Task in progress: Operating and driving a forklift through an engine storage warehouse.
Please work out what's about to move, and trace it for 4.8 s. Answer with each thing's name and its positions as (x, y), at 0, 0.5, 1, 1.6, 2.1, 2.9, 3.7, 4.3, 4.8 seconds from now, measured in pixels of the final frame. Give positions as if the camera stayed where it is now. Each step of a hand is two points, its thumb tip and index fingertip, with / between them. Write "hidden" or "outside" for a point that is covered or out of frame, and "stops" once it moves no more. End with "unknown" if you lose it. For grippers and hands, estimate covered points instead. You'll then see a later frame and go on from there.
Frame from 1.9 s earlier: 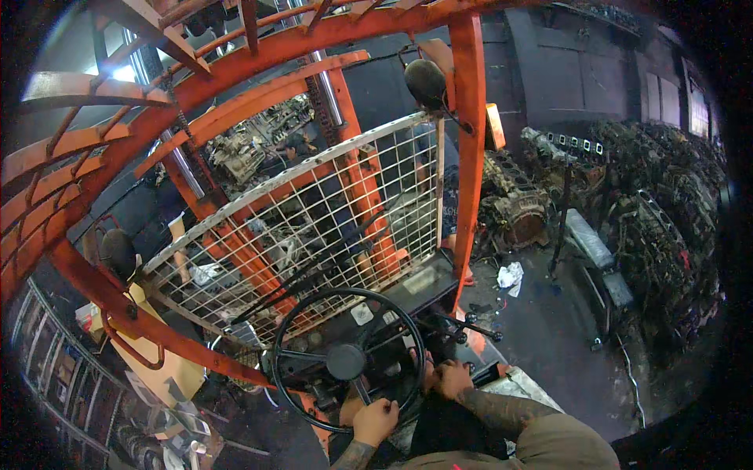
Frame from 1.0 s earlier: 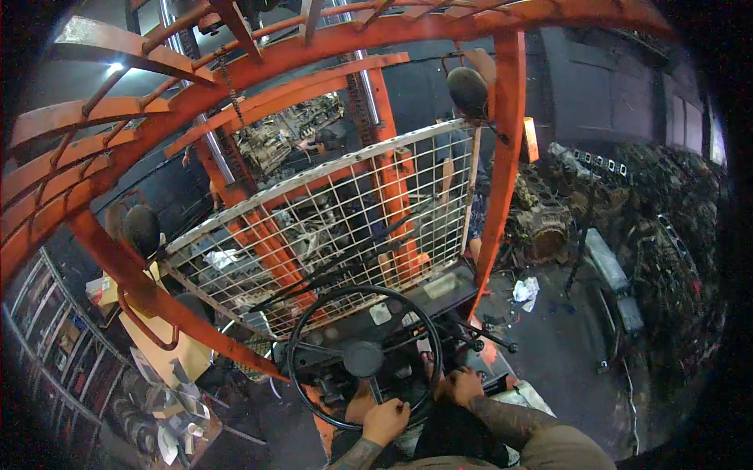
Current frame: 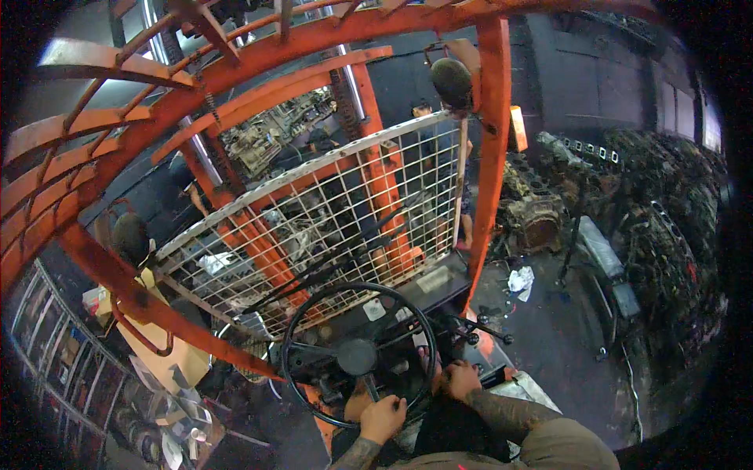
black forklift steering wheel: (356, 356) (365, 355) (361, 357) (364, 354) (366, 353) (376, 345) (355, 355) stops
right hand: (442, 381)/(448, 373) (456, 371)/(462, 368) (454, 371)/(458, 369) (447, 373)/(455, 368) (452, 372)/(460, 367) (457, 376)/(467, 371) (443, 371)/(443, 356) (446, 372)/(446, 364) (445, 370)/(445, 362)

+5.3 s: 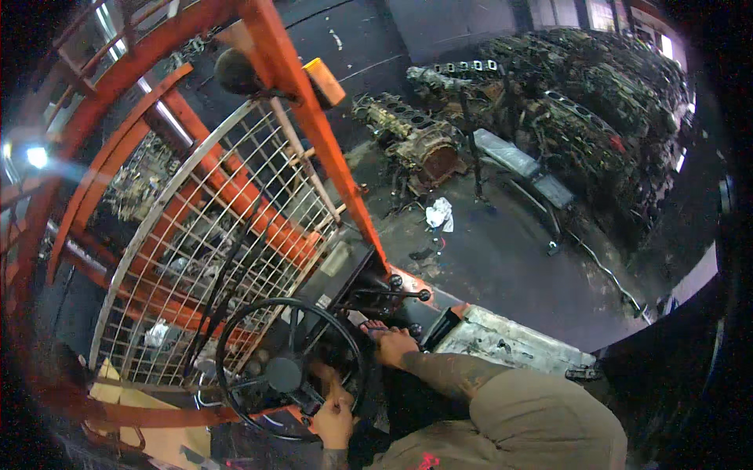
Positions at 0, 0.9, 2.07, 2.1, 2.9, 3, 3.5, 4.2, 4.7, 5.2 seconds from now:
right hand: (377, 347)/(368, 329) (376, 347)/(369, 326) (375, 344)/(374, 332) (375, 346)/(374, 335) (380, 347)/(367, 328) (380, 347)/(367, 329) (379, 346)/(372, 333) (374, 344)/(376, 341) stops

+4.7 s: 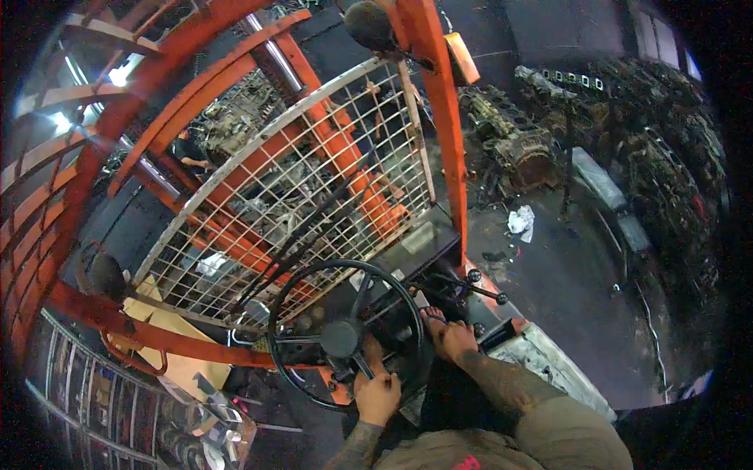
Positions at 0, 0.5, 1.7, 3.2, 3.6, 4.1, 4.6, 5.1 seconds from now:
left hand: (395, 375)/(390, 383) (395, 377)/(389, 385) (396, 375)/(390, 384) (396, 375)/(390, 383) (397, 375)/(391, 383) (399, 374)/(393, 382) (401, 375)/(397, 381) (414, 363)/(409, 368)
right hand: (438, 331)/(437, 326) (439, 335)/(440, 331) (441, 334)/(439, 326) (440, 334)/(440, 334) (440, 335)/(440, 333) (440, 332)/(444, 332) (461, 322)/(467, 309) (462, 293)/(469, 290)

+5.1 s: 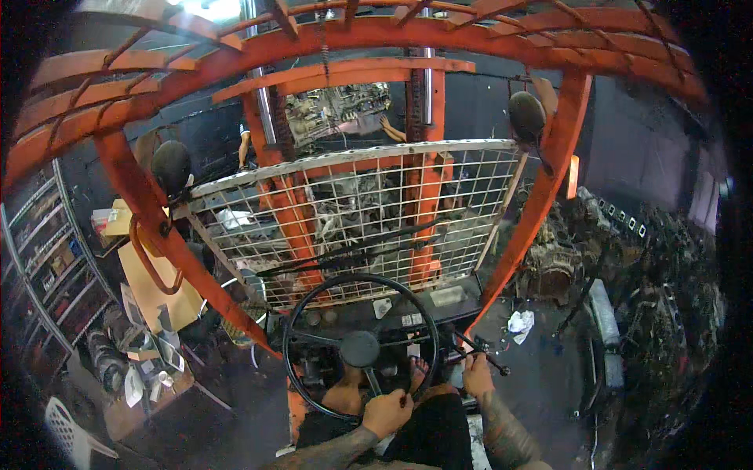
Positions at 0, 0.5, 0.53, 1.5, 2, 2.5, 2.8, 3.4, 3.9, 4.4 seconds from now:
black forklift steering wheel: (359, 349) (359, 352) (359, 352) (343, 353) (370, 348) (378, 346) (358, 348) stops
left hand: (412, 397)/(403, 401) (433, 391)/(423, 385) (432, 392)/(422, 385) (433, 391)/(426, 391) (431, 389)/(422, 394) (433, 387)/(423, 392) (436, 381)/(427, 385) (449, 352)/(441, 358) (445, 368)/(435, 372) (343, 397)/(334, 397)
right hand: (470, 357)/(475, 357) (467, 360)/(478, 359) (466, 360)/(478, 359) (481, 407)/(477, 407) (462, 378)/(464, 374) (462, 359)/(460, 359) (450, 381)/(460, 375) (469, 359)/(475, 357) (471, 344)/(475, 343) (471, 346)/(477, 344)

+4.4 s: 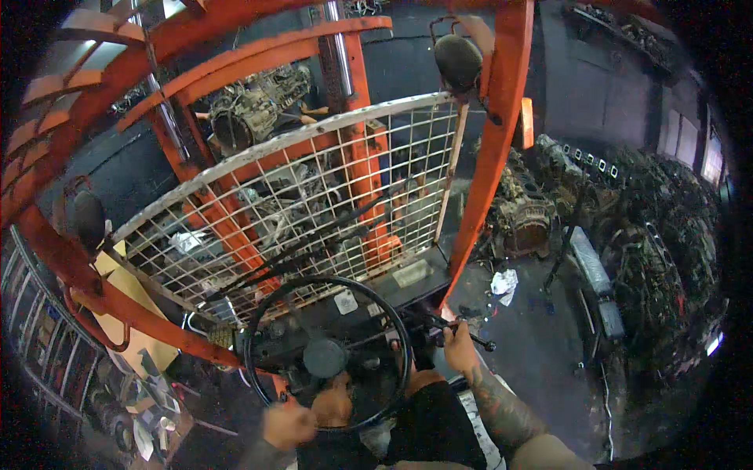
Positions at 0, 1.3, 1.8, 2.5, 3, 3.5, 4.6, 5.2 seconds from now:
black-knobbed hydraulic lift lever: (454, 328) (448, 334) (443, 322) (441, 319) (445, 319) stops
left hand: (320, 414)/(312, 416) (325, 259)/(321, 261) (260, 293)/(264, 294) (249, 308)/(254, 306) (246, 311)/(251, 311) (244, 312)/(250, 312) (237, 310)/(245, 311) (230, 310)/(238, 310)
right hand: (449, 330)/(455, 326) (449, 326)/(458, 321) (442, 312)/(449, 306) (440, 305)/(449, 302) (439, 306)/(448, 304) (438, 305)/(447, 300) (434, 306)/(443, 304) (434, 307)/(444, 308)

